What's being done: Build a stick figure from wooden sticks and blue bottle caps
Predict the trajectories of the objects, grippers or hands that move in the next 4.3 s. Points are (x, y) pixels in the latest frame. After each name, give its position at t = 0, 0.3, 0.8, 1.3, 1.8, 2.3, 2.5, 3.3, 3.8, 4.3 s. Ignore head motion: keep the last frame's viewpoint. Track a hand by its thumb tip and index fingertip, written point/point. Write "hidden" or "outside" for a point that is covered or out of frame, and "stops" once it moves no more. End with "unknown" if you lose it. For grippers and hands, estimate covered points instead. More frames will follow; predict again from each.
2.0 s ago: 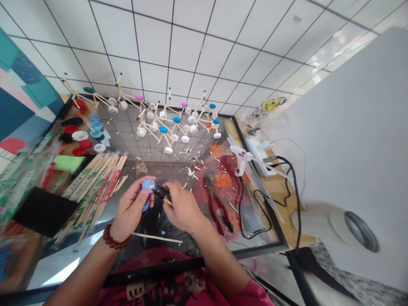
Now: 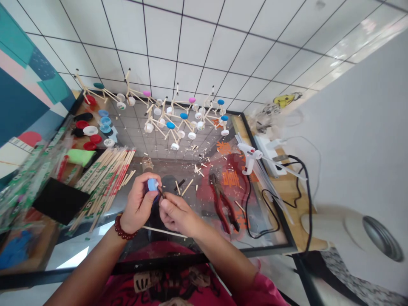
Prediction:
blue bottle caps: (152, 184) (152, 183) (157, 186) (156, 186) (154, 186) (157, 183) (158, 183) (158, 182) (157, 182) (159, 194)
small black and yellow cutting pliers: (161, 193) (163, 191) (167, 194) (166, 193) (164, 194) (165, 191) (165, 193) (165, 191) (167, 197) (184, 188)
left hand: (155, 188)/(157, 181) (153, 185)/(158, 177) (158, 186)/(163, 181) (163, 186)/(166, 179) (151, 176)/(160, 178) (156, 182)/(163, 174) (157, 185)/(167, 177) (161, 183)/(164, 179) (161, 184)/(163, 179) (160, 180)/(168, 195)
right hand: (158, 200)/(165, 209) (158, 196)/(164, 203) (159, 201)/(170, 205) (159, 197)/(164, 204) (158, 199)/(162, 198) (160, 197)/(165, 197) (162, 198)/(164, 201) (158, 195)/(158, 201) (162, 195)/(164, 205) (170, 196)/(172, 183)

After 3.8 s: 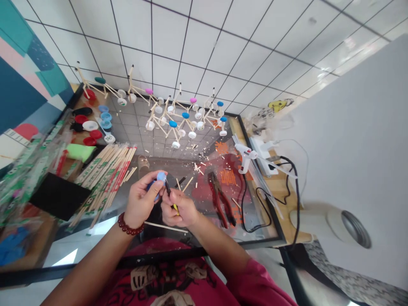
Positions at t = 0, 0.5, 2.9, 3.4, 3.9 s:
blue bottle caps: (161, 178) (163, 190) hidden (159, 186) (157, 190)
small black and yellow cutting pliers: (170, 193) (187, 184) (168, 188) (166, 191) (166, 191)
left hand: (165, 180)/(166, 176) (165, 176)/(172, 191) unknown
right hand: (166, 190)/(166, 201) (174, 192)/(175, 180) (163, 193)/(165, 186) (162, 196)/(162, 194) (163, 197)/(162, 192)

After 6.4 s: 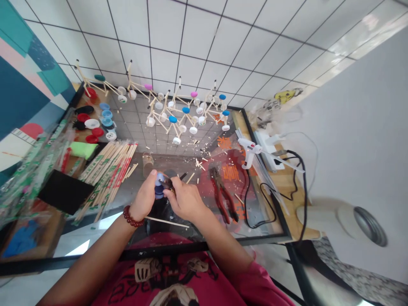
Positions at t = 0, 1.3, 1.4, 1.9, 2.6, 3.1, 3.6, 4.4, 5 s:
blue bottle caps: (159, 182) (155, 180) (158, 179) (159, 179) (159, 181) (161, 177) (163, 175) (155, 173) (163, 178)
small black and yellow cutting pliers: (169, 184) (168, 184) (167, 185) (168, 182) (160, 208) (174, 181) (172, 179) (178, 185) (171, 181)
left hand: (156, 168)/(163, 182) (150, 176)/(162, 178) (153, 178)/(164, 176) (155, 177)/(165, 176) (160, 168)/(164, 184) (164, 171)/(168, 168) (167, 175)/(168, 165) (154, 168)/(163, 162) (165, 174)/(171, 174)
right hand: (163, 191)/(167, 186) (161, 191)/(164, 188) (160, 192)/(163, 189) (162, 186)/(168, 195) (156, 219)/(167, 222) (167, 186)/(171, 183) (168, 184)/(172, 189) (169, 185)/(171, 181) (165, 187)/(167, 185)

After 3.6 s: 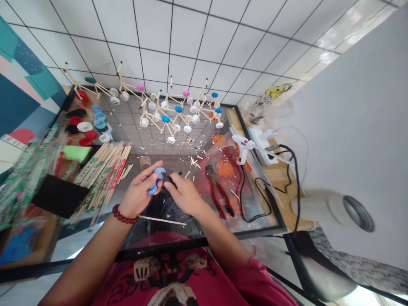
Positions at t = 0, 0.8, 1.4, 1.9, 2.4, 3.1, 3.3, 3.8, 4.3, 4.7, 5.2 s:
blue bottle caps: (157, 175) (150, 173) (157, 177) (156, 174) (166, 183) (164, 181) (167, 182) (154, 171) stops
small black and yellow cutting pliers: (168, 178) (173, 184) (167, 180) (166, 183) (178, 183) (180, 183) (177, 183) (172, 179) (165, 179) stops
left hand: (161, 174)/(163, 165) (148, 168)/(157, 162) (159, 174)/(166, 173) (159, 176)/(160, 170) (169, 183)/(169, 181) (169, 185)/(169, 178) (170, 184)/(168, 179) (157, 176)/(152, 162) (161, 179)/(152, 165) (164, 179)/(157, 167) (158, 178)/(157, 167)
right hand: (164, 184)/(168, 188) (165, 184)/(167, 181) (161, 186)/(164, 185) (162, 187)/(166, 192) (166, 185)/(164, 179) (166, 182)/(165, 181) (165, 188)/(164, 185) (163, 184)/(164, 171) (160, 186)/(157, 176) (162, 186)/(159, 177) (165, 182)/(159, 188)

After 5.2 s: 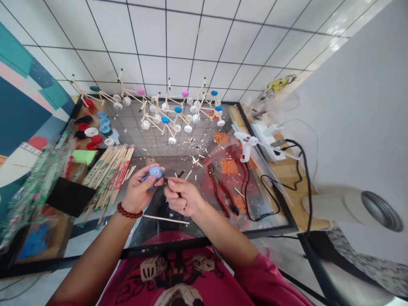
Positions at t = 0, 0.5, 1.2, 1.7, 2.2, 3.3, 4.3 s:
small black and yellow cutting pliers: (166, 180) (167, 179) (168, 180) (167, 179) (165, 180) (187, 169) (170, 177)
left hand: (158, 177)/(157, 167) (162, 180)/(152, 168) (164, 178)/(156, 169) (156, 173)/(159, 169) (153, 172)/(159, 170) (161, 175)/(162, 173) (166, 178)/(161, 178)
right hand: (165, 180)/(160, 187) (162, 186)/(160, 174) (163, 185)/(159, 180) (163, 185)/(161, 177) (159, 184)/(158, 181) (172, 167)/(169, 164) (163, 184)/(163, 176)

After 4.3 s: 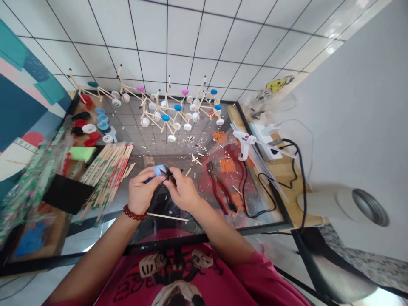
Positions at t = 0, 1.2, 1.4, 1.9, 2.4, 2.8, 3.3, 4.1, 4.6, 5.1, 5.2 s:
blue bottle caps: (159, 171) (151, 168) (156, 169) (158, 172) (152, 171) (155, 172) stops
small black and yellow cutting pliers: (170, 175) (169, 175) (169, 174) (166, 178) (166, 190) (177, 174) (172, 169) (170, 171) (176, 169) (166, 173) (176, 166)
left hand: (166, 176)/(160, 175) (151, 167)/(149, 172) (158, 173)/(155, 175) (161, 174)/(157, 180) (154, 167)/(148, 175) (154, 170)/(151, 177) (160, 172)/(156, 176) (158, 169)/(158, 174) (155, 168)/(155, 173) stops

